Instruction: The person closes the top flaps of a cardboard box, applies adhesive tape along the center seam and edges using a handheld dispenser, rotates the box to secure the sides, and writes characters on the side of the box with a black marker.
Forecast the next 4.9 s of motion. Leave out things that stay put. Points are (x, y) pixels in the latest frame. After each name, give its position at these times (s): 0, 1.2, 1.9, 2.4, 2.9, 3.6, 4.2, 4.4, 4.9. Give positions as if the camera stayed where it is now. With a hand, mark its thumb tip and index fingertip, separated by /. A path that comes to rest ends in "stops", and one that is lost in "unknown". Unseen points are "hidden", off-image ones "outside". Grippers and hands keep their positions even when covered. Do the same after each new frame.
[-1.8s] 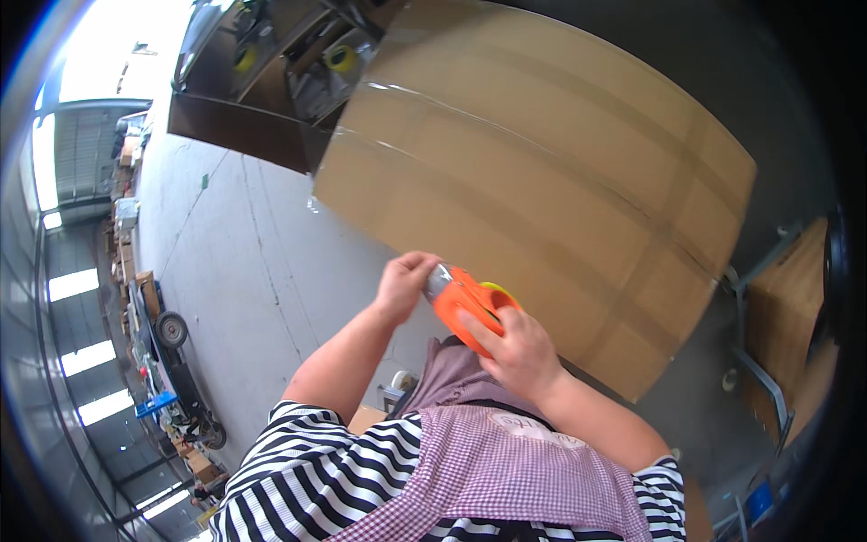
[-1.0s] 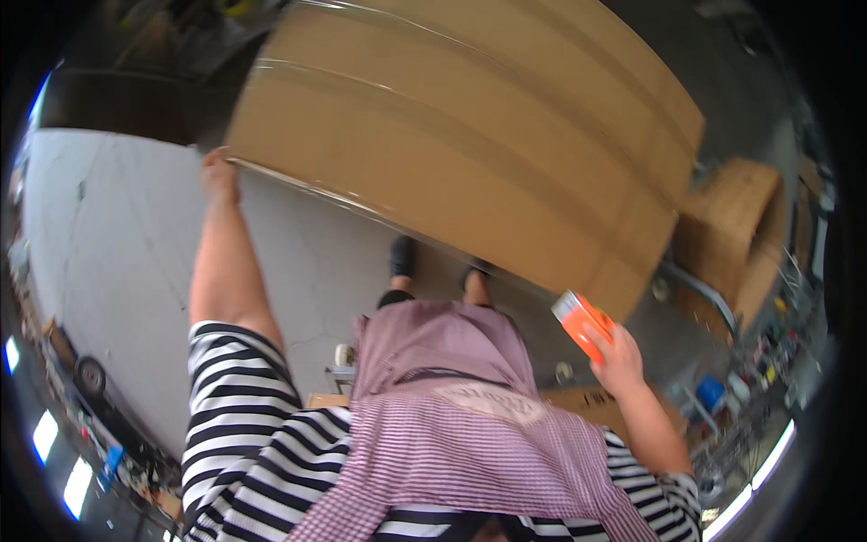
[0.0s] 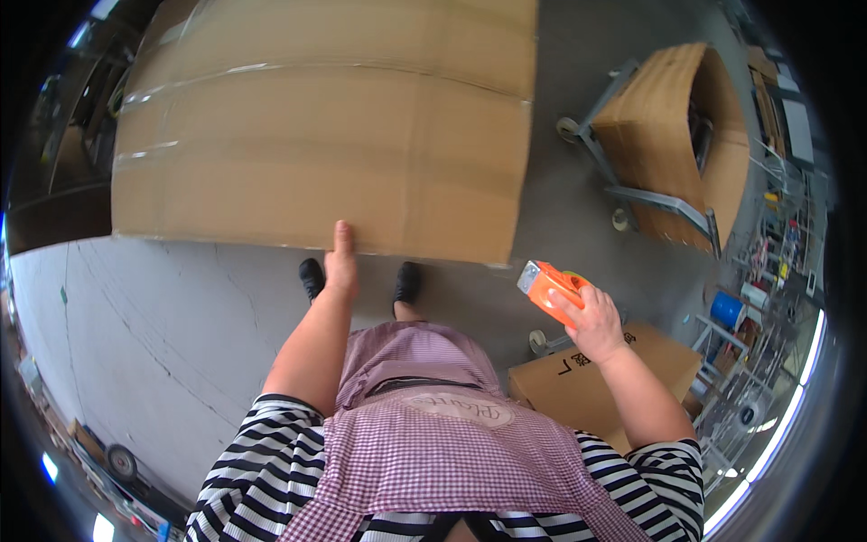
large taped cardboard box: (332, 122) (332, 122) (332, 122) (330, 132) (332, 107) (334, 72) (462, 150) (448, 134) (364, 94)
orange tape dispenser with yellow roll: (555, 291) (532, 299) (486, 345) (458, 352) (417, 295) (419, 217) (411, 356) (424, 336) (530, 239)
left hand: (340, 222)/(344, 228) (542, 230)/(532, 245) outside outside (138, 122)/(129, 136) (204, 201)/(204, 206) (442, 286)/(438, 314) (311, 61)/(287, 50) (233, 210)/(261, 230)
right hand: (567, 319)/(547, 294) (517, 329)/(559, 303) (492, 361)/(494, 335) (466, 373)/(468, 338) (419, 310)/(442, 296) (421, 232)/(451, 207) (403, 375)/(426, 356) (415, 354)/(438, 344) (536, 254)/(547, 234)

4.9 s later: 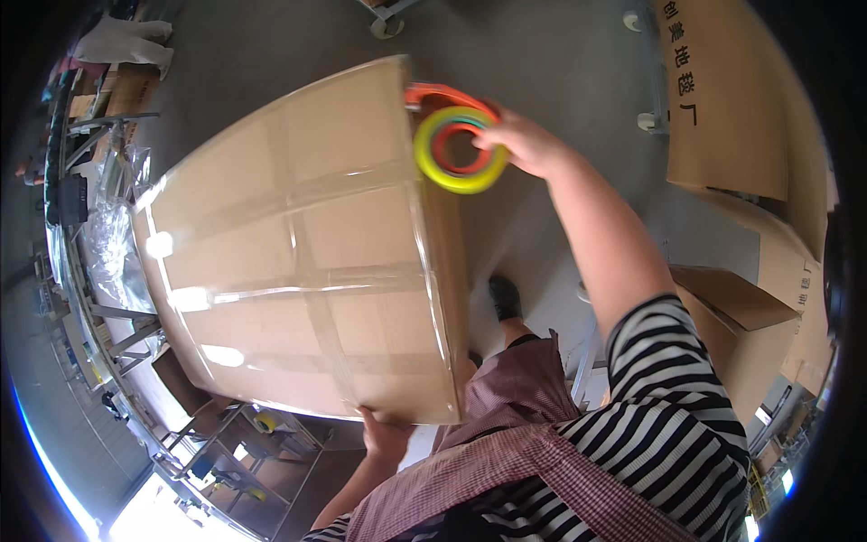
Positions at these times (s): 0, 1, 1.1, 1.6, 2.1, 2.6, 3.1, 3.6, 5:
large taped cardboard box: (305, 257) (350, 216) (339, 207) (258, 237) (284, 270) (316, 218) (310, 199) (279, 179) (299, 138)
orange tape dispenser with yellow roll: (458, 140) (538, 288) (543, 256) (358, 65) (466, 359) (500, 394) (455, 364) (526, 384) (197, 473)
left hand: (351, 406)/(383, 387) (216, 349)/(202, 352) (256, 379)/(233, 394) (283, 413)/(304, 411) (365, 386)/(401, 374) (407, 337)/(413, 345) (343, 333)/(344, 317) (450, 316)/(436, 286) (198, 476)/(212, 487)
right hand: (475, 140)/(461, 110) (541, 314)/(556, 277) (549, 282)/(561, 237) (362, 67)/(361, 60) (485, 368)/(464, 324) (510, 410)/(510, 360) (458, 356)/(420, 346) (534, 392)/(514, 359) (329, 351)/(342, 316)

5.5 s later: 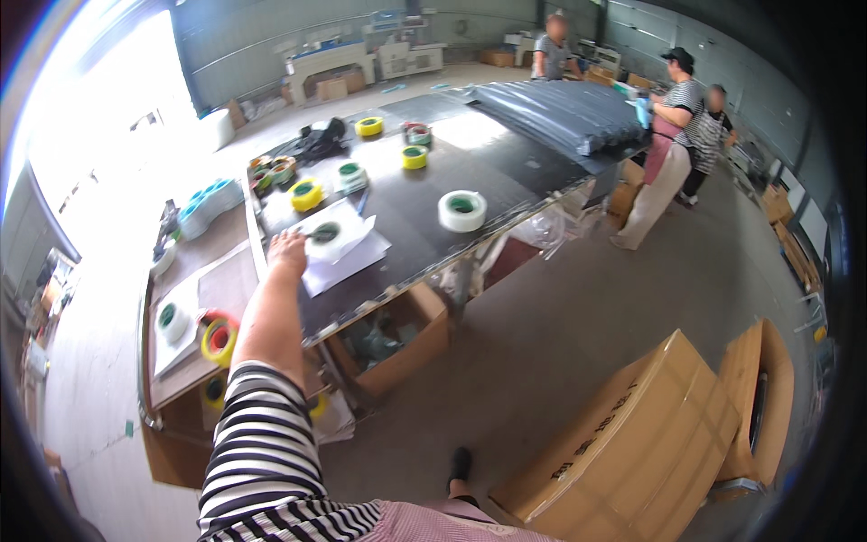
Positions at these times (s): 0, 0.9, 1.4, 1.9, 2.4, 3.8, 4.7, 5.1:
large taped cardboard box: (630, 454) (630, 454) (630, 454) (637, 475) (724, 452) (677, 367) (634, 235) (634, 235)
black marker: (312, 234) (423, 304) (520, 470) (519, 485) outside (571, 398) (487, 227) (364, 212)
left hand: (298, 247)/(302, 236) (415, 306)/(423, 323) (513, 487)/(510, 486) (516, 498)/(507, 491) outside (578, 416)/(578, 421) (401, 273)/(395, 263) (341, 275)/(332, 260)
right hand: (556, 465)/(565, 460) outside outside outside unknown

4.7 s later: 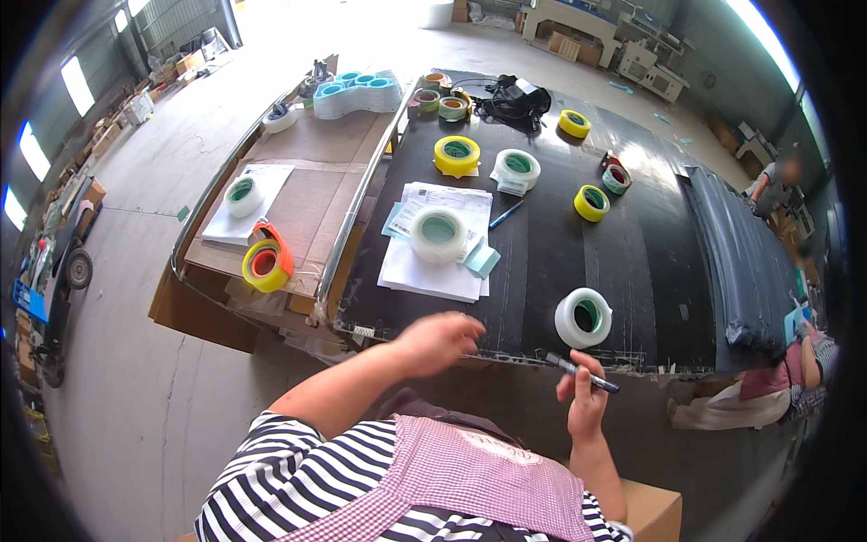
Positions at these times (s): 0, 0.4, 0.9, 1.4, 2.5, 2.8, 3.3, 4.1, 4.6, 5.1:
black marker: (583, 373) (497, 233) (471, 223) (471, 224) (464, 218) (463, 223) (491, 220) (535, 224) (546, 238) (545, 252)
clear tape roll: (438, 233) (443, 239) (429, 243) (433, 251) (426, 255) (424, 252) (424, 252) (429, 248) (426, 217) (426, 217)
white shipping label: hidden hidden hidden hidden hidden hidden (465, 240) (494, 237) (499, 259) (507, 283)
label sheet with blue backing: (404, 221) (404, 221) (404, 221) (404, 221) (414, 216) (418, 216) (422, 212) (461, 190) (458, 209) (446, 260)
left hand: (471, 348)/(476, 328) (431, 273)/(433, 251) (426, 282)/(426, 265) (426, 290)/(425, 276) (419, 292)/(422, 279) (421, 290)/(422, 277) (419, 288)/(423, 275) (424, 292)/(429, 265) (436, 230)/(445, 202) (472, 249)/(471, 257)
right hand: (585, 370)/(571, 356) (488, 240)/(490, 228) (463, 251)/(463, 222) (464, 250)/(465, 226) (460, 242)/(459, 220) (461, 249)/(458, 226) (483, 236)/(481, 221) (517, 236)/(524, 219) (523, 255)/(533, 236) (523, 266)/(533, 252)

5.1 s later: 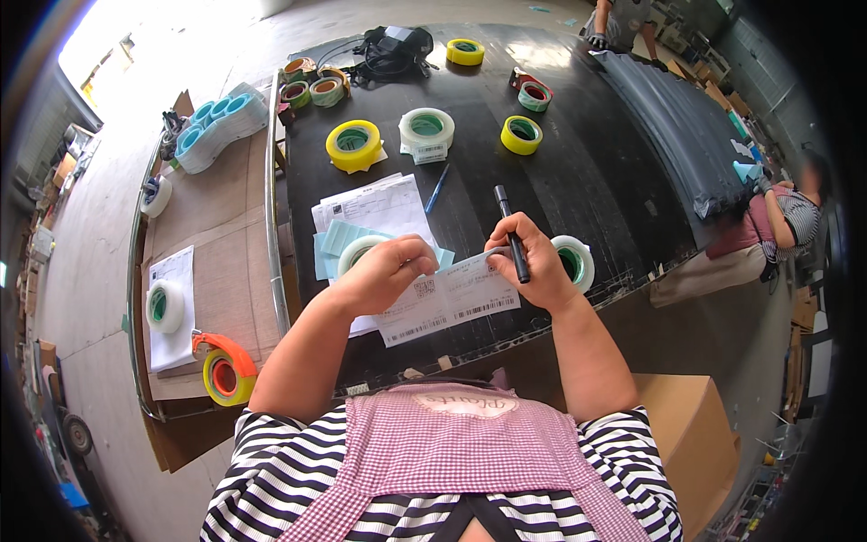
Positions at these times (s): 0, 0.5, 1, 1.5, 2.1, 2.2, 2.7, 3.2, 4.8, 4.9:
black marker: (511, 234) (492, 237) (497, 242) (469, 273) (478, 272) (479, 272) (647, 251) (601, 269) (612, 386) (614, 399)
clear tape roll: (363, 255) (363, 255) (363, 255) (363, 255) (363, 255) (363, 255) (363, 255) (368, 263) (386, 274) (386, 274)
white shipping label: (482, 286) (465, 303) (451, 329) (446, 318) (466, 345) (469, 343) (577, 245) (575, 196) (596, 342) (601, 354)
label sheet with blue backing: (412, 309) (436, 335) (396, 336) (406, 359) (398, 354) (400, 351) (401, 300) (427, 295) (438, 290) (438, 290)
left hand: (427, 265)/(429, 272) (433, 294)/(437, 299) (430, 287)/(429, 294) (440, 312)/(441, 318) (437, 311)/(435, 317) (438, 305)/(433, 312) (389, 275)/(383, 285) (416, 287)/(410, 285) (549, 362)/(581, 328) (554, 368)/(582, 344)
right hand: (491, 259)/(498, 240) (466, 265)/(475, 242) (474, 286)/(478, 253) (454, 320)/(455, 288) (461, 319)/(461, 292) (462, 315)/(463, 292) (627, 267)/(645, 246) (549, 274)/(582, 257) (572, 404)/(604, 383) (575, 415)/(605, 395)

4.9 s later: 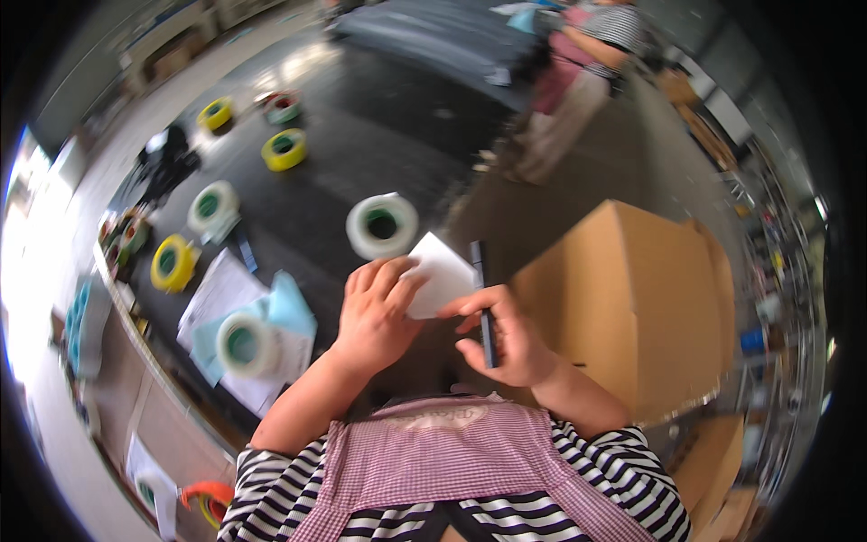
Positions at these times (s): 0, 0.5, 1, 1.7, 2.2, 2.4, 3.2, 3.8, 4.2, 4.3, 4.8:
black marker: (484, 304) (664, 360) (704, 379) (713, 351) (704, 341) (697, 336) (688, 325) (690, 323) (695, 335) stops
white shipping label: (439, 275) (602, 377) (693, 395) (697, 361) (688, 354) (683, 350) (675, 339) (673, 338) stops
left hand: (417, 318)/(416, 281) (596, 377)/(592, 372) (691, 397)/(693, 382) (687, 368)/(682, 356) (677, 361)/(666, 339) (670, 356)/(662, 330) (661, 343)/(662, 315) (658, 345)/(656, 326) (683, 360)/(679, 328) (679, 355)/(674, 324) (666, 378)/(657, 348)
right hand: (462, 344)/(466, 309) (636, 380)/(659, 366) (696, 389)/(701, 375) (699, 363)/(710, 350) (691, 355)/(701, 341) (683, 349)/(694, 336) (671, 337)/(685, 325) (675, 337)/(689, 322) (685, 342)/(693, 330) (686, 342)/(694, 332) (690, 338)/(694, 330)

